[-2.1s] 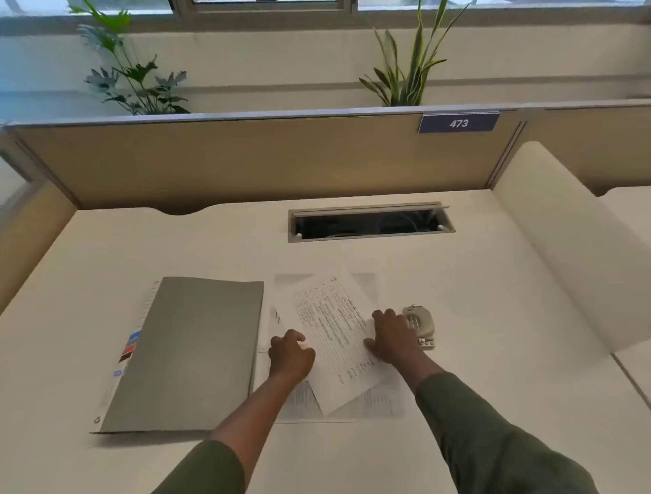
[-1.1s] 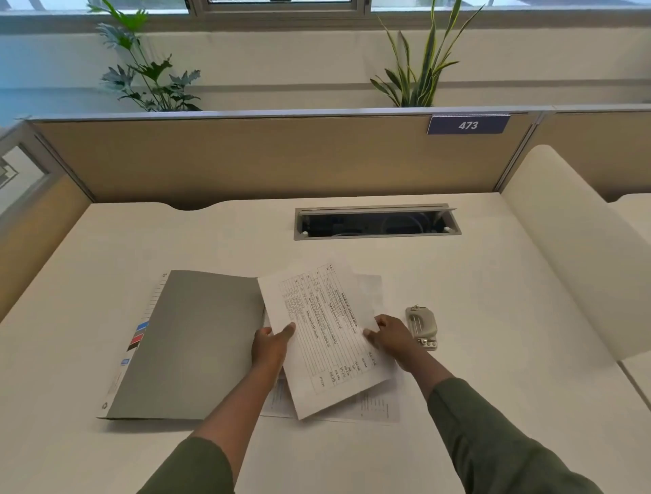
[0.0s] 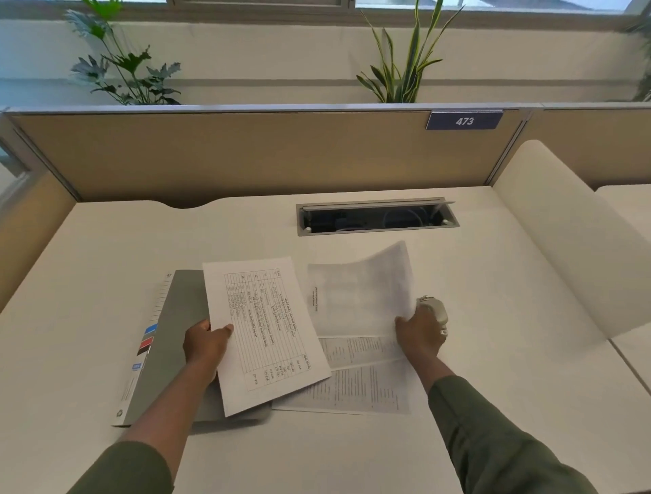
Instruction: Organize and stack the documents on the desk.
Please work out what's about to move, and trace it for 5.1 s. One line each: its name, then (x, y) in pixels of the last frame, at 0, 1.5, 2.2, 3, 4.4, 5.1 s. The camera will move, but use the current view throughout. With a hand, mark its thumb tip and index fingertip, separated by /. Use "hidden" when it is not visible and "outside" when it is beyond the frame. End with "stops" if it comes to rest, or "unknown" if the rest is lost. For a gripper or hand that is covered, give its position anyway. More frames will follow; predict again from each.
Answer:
sheet with printed table: (264, 332) (276, 343) (281, 335) (323, 396) (290, 409) (317, 384)
sheet with title heading: (361, 295) (353, 328) (367, 289) (315, 325) (271, 340) (279, 325)
sheet with printed text: (361, 350) (361, 350) (361, 350) (361, 350) (353, 331) (362, 309)
left hand: (229, 327)/(225, 319) (237, 336)/(236, 332) (241, 333)/(239, 330) (263, 312)/(272, 309) (236, 339)/(229, 323) (242, 330)/(238, 317)
right hand: (401, 318)/(415, 314) (374, 315)/(389, 297) (410, 290)/(406, 288) (350, 334)/(358, 316) (352, 305)/(357, 281) (372, 280)/(364, 272)

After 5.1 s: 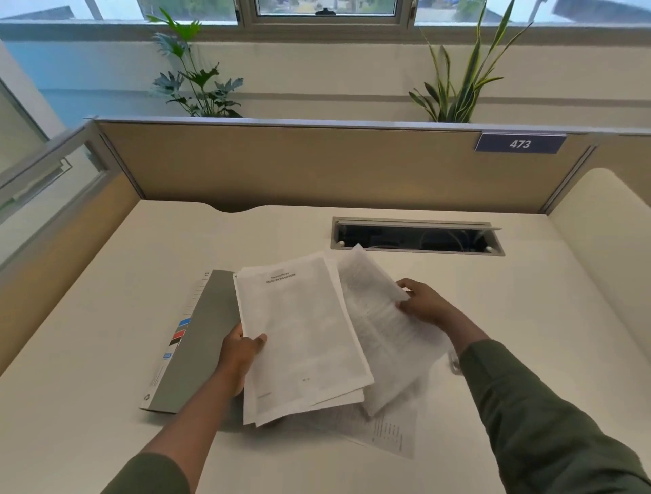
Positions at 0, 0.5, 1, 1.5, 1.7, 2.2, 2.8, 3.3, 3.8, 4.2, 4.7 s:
sheet with printed table: (331, 402) (363, 417) hidden hidden hidden hidden hidden hidden hidden hidden hidden
sheet with title heading: (301, 336) (340, 341) (306, 349) (262, 359) (270, 355) (290, 339) (342, 326) (355, 333) (359, 339) (367, 298) (372, 291)
sheet with printed text: (387, 331) (399, 345) hidden hidden hidden hidden hidden hidden hidden hidden hidden
sheet with printed text: (384, 428) (384, 428) (384, 428) (369, 390) (374, 382) (402, 335) (415, 330) hidden hidden hidden hidden
left hand: (265, 336)/(263, 323) (304, 332)/(304, 327) (276, 336)/(272, 324) (234, 346)/(227, 334) (241, 343)/(233, 331) (262, 328)/(258, 320) (312, 314)/(312, 306) (324, 317)/(318, 310) (332, 317)/(328, 303) (332, 289)/(330, 278) (346, 287)/(336, 277)
right hand: (400, 303)/(392, 293) (388, 328)/(382, 317) (372, 340)/(362, 332) (367, 358)/(379, 329) (381, 359)/(395, 335) (431, 332)/(430, 324) (413, 331)/(401, 316) (404, 306)/(387, 314) (396, 316)/(397, 316) (402, 295)/(404, 283) (402, 295)/(405, 282)

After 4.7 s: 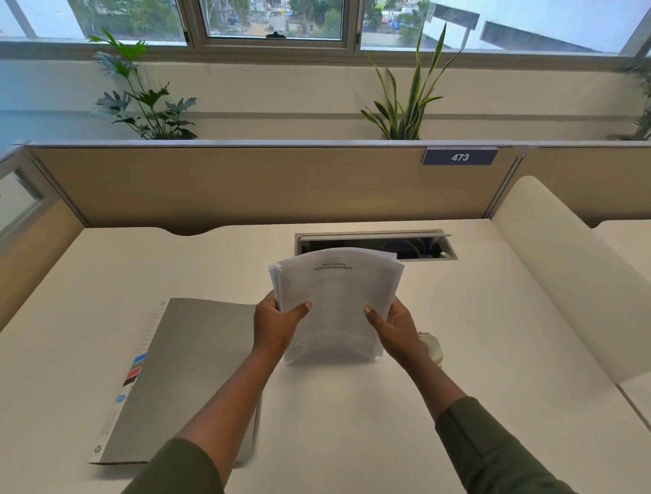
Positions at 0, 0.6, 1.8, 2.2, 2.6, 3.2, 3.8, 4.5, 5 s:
sheet with title heading: (336, 306) (338, 306) (307, 306) (332, 326) (333, 319) (335, 325) (338, 323) (330, 335) (311, 323)
left hand: (309, 305)/(299, 296) (309, 302)/(302, 302) (297, 332)/(291, 326) (270, 329)/(272, 321) (278, 335)/(276, 323) (288, 336)/(283, 329) (290, 336)/(283, 329) (283, 337)/(276, 334) (284, 354)/(277, 350)
right hand: (364, 307)/(366, 294) (367, 310)/(368, 309) (351, 332)/(354, 318) (371, 334)/(375, 318) (379, 323)/(380, 314) (380, 331)/(382, 321) (379, 332)/(385, 323) (377, 332)/(380, 324) (352, 339)/(357, 338)

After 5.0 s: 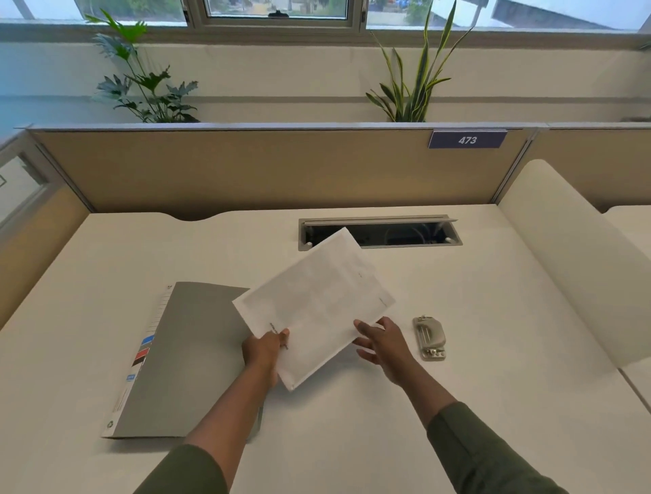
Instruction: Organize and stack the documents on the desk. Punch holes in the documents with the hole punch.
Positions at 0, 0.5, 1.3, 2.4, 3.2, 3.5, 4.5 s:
metal hole punch: (429, 337) (429, 337) (429, 337) (426, 334) (386, 338) (378, 335) (370, 330)
sheet with title heading: (315, 306) (323, 313) (327, 327) (322, 329) stops
left hand: (289, 335)/(282, 331) (309, 348)/(303, 341) (298, 335)/(299, 324) (291, 329)/(289, 316) stops
right hand: (356, 321)/(361, 320) (350, 325)/(360, 314) (361, 327)/(359, 310) (424, 332)/(434, 340) (383, 336)/(375, 329) (376, 332)/(365, 324) (369, 318)/(359, 316)

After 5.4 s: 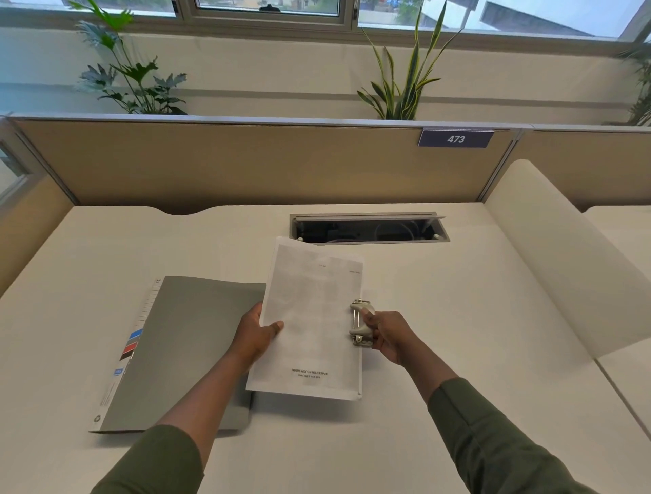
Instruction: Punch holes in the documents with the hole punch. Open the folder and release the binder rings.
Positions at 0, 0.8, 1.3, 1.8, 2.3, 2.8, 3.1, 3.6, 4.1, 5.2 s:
grey ring binder folder: (183, 352) (183, 352) (183, 352) (183, 352) (183, 352) (183, 352) (183, 352) (183, 352) (183, 352) (67, 381)
metal hole punch: (362, 323) (363, 324) (360, 321) (388, 323) (413, 333) stops
sheet with title heading: (311, 320) (311, 320) (309, 319) (307, 320) (306, 325) (307, 328) (308, 346) (342, 329) (346, 328) (356, 331)
left hand: (282, 320)/(279, 306) (281, 320)/(278, 305) (279, 320)/(276, 306) (277, 320)/(274, 306) (278, 320)/(278, 301) (285, 302)/(294, 286) (299, 305)/(315, 296) (298, 283)/(293, 246) (299, 363)/(303, 363) (184, 346)/(188, 322)
right hand: (360, 315)/(353, 315) (360, 318)/(359, 320) (357, 317)/(349, 311) (385, 317)/(383, 317) (414, 320)/(423, 337) (367, 288)/(377, 265) (331, 306)/(329, 293) (366, 309)/(372, 310) (373, 329)/(386, 329) (265, 353)/(275, 342)

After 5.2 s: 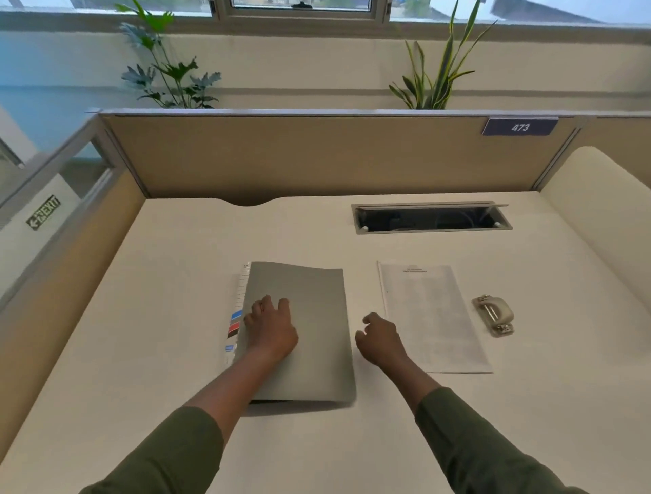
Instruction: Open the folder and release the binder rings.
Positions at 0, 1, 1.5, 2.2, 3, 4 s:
grey ring binder folder: (295, 332) (346, 303) (419, 315) (342, 322) (219, 306) (221, 288)
left hand: (285, 325)/(283, 303) (302, 303)/(279, 293) (360, 242)/(335, 256) (227, 241)/(232, 245) (226, 326)/(249, 319) (269, 318)/(281, 310)
right hand: (361, 332)/(365, 322) (385, 297)/(391, 294) (375, 260)/(367, 260) (308, 318)/(304, 317) (302, 313)/(303, 324) (293, 312)/(300, 318)

